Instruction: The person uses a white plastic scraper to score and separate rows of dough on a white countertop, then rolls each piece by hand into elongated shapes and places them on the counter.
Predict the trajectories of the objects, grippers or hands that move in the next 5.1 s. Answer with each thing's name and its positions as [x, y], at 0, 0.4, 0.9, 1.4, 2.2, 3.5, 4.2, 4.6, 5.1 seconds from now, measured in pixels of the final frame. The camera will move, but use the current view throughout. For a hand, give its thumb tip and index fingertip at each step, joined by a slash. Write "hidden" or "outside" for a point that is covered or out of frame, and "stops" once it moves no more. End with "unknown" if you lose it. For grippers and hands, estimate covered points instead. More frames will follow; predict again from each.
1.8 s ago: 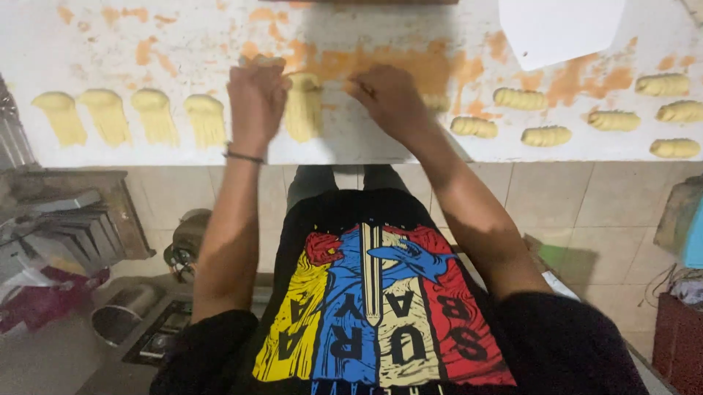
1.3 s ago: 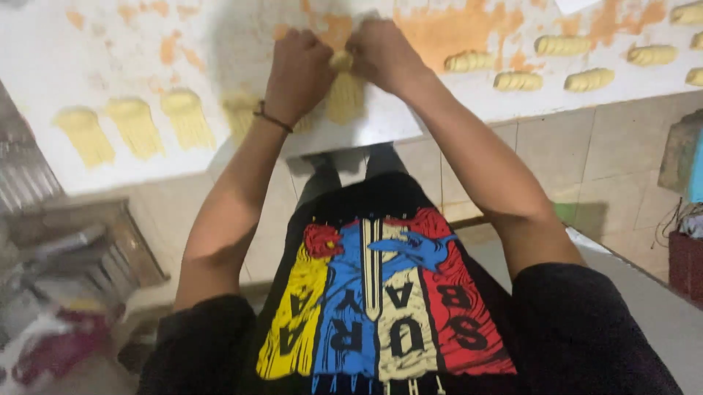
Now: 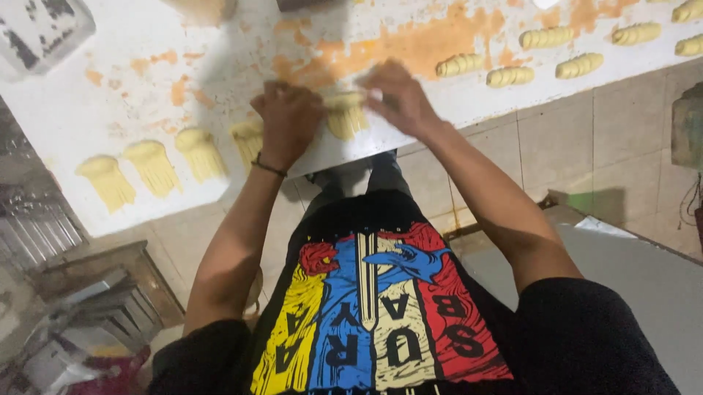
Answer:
yellow dough piece: [346, 113] [348, 118] [347, 124] [356, 142] [445, 101] stops
yellow dough piece: [296, 113] [296, 113] [296, 113] [296, 113] [296, 117] [293, 124] [292, 137] [296, 151] [309, 155]
left hand: [303, 107]/[308, 123] [326, 110]/[326, 103] [333, 129]/[334, 127] [350, 146]/[345, 123] [276, 105]/[270, 116] [268, 129]/[270, 128] [273, 144]/[269, 142] [281, 159]/[277, 160] [294, 162]/[285, 152]
right hand: [361, 103]/[355, 84] [362, 111]/[357, 94] [357, 124]/[361, 117] [376, 145]/[367, 108] [312, 88]/[309, 78] [301, 124]/[297, 124] [297, 147]/[300, 139] [304, 161]/[309, 158] [314, 165]/[308, 150]

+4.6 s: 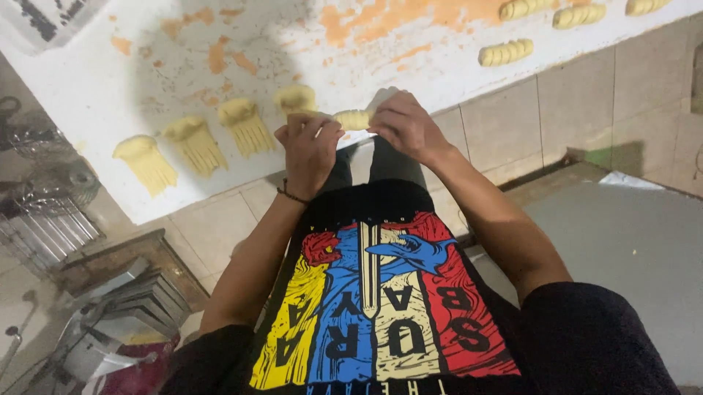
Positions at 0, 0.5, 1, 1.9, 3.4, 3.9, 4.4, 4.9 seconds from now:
yellow dough piece: [351, 120] [367, 123] [428, 43] stops
yellow dough piece: [295, 103] [295, 103] [298, 107] [303, 113] [291, 111] [291, 111] [293, 117] [297, 131]
left hand: [343, 128]/[338, 130] [359, 130]/[349, 120] [342, 72]/[326, 43] [287, 111]/[279, 101] [296, 161]/[292, 150] [290, 165]/[292, 143] [283, 128]/[278, 129] [281, 131]/[284, 131]
right hand: [370, 128]/[374, 125] [382, 131]/[380, 115] [467, 36]/outside [303, 106]/[299, 90] [312, 168]/[310, 150] [308, 156]/[304, 136] [308, 121]/[311, 107] [307, 122]/[304, 108]

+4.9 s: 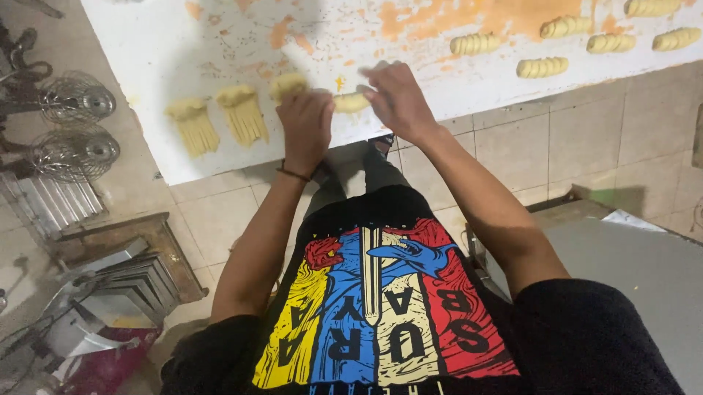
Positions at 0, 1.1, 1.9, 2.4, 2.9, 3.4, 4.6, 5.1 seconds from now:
yellow dough piece: [349, 103] [443, 90] [450, 86] stops
yellow dough piece: [287, 88] [287, 88] [292, 105] [292, 103] [293, 110] [294, 114] [372, 98] [400, 58]
left hand: [334, 102]/[334, 104] [443, 98]/[443, 69] [258, 99]/[260, 95] [277, 100]/[269, 95] [259, 86]/[268, 94] [267, 115]/[271, 120] [359, 107]/[349, 89] [208, 96]/[207, 88]
right hand: [363, 93]/[361, 81] [468, 99]/[481, 62] [292, 87]/[289, 73] [289, 94]/[284, 91] [288, 85]/[292, 89] [295, 112]/[307, 120] [381, 114]/[391, 84] [266, 97]/[288, 103]

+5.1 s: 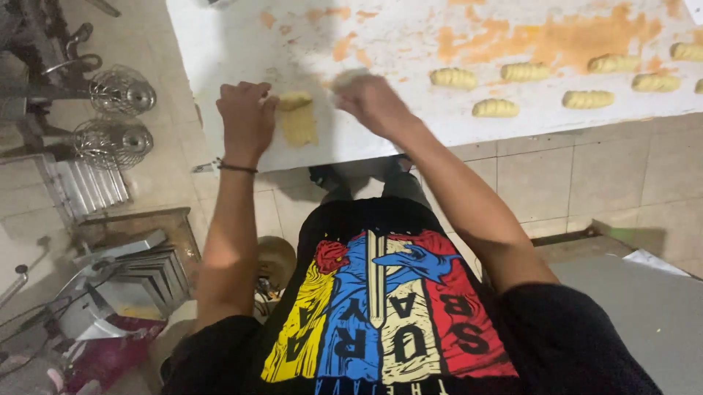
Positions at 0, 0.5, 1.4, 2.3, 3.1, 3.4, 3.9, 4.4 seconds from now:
yellow dough piece: [297, 117] [293, 119] [290, 115] [296, 132] [302, 149] [391, 133] [419, 111] [419, 111]
left hand: [273, 97]/[272, 90] [268, 113]/[269, 127] [275, 101]/[271, 84] [279, 131]/[277, 129] [296, 160]/[287, 140] [379, 142]/[375, 127] [219, 110]/[211, 98] [215, 125]/[215, 132]
right hand: [332, 102]/[351, 109] [299, 107]/[297, 105] [286, 96]/[281, 82] [294, 128]/[298, 119] [299, 157]/[300, 139] [401, 141]/[413, 102] [310, 116]/[309, 102] [224, 127]/[227, 129]

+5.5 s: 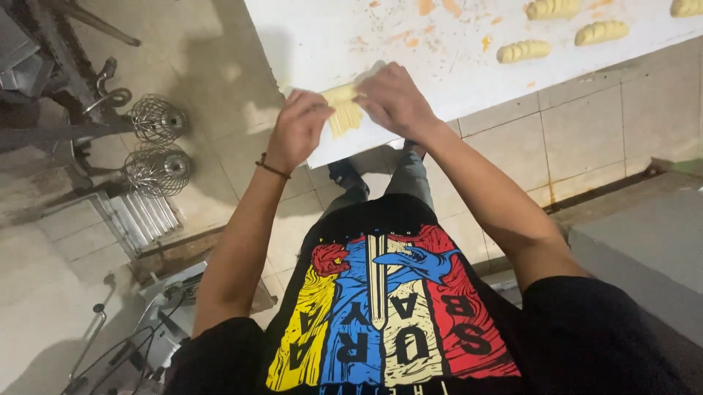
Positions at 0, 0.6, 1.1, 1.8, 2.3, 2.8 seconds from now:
yellow dough piece: [343, 108] [344, 122] [354, 133] [506, 13] [511, 17] hidden
left hand: [325, 111]/[334, 113] [334, 125]/[333, 125] [345, 144]/[333, 131] [482, 36]/[487, 12] [329, 50]/[328, 38] [307, 157]/[309, 164]
right hand: [357, 104]/[360, 101] [356, 117]/[352, 115] [364, 142]/[362, 119] [505, 26]/[509, 1] [496, 66]/[498, 66] [445, 234]/[444, 230]

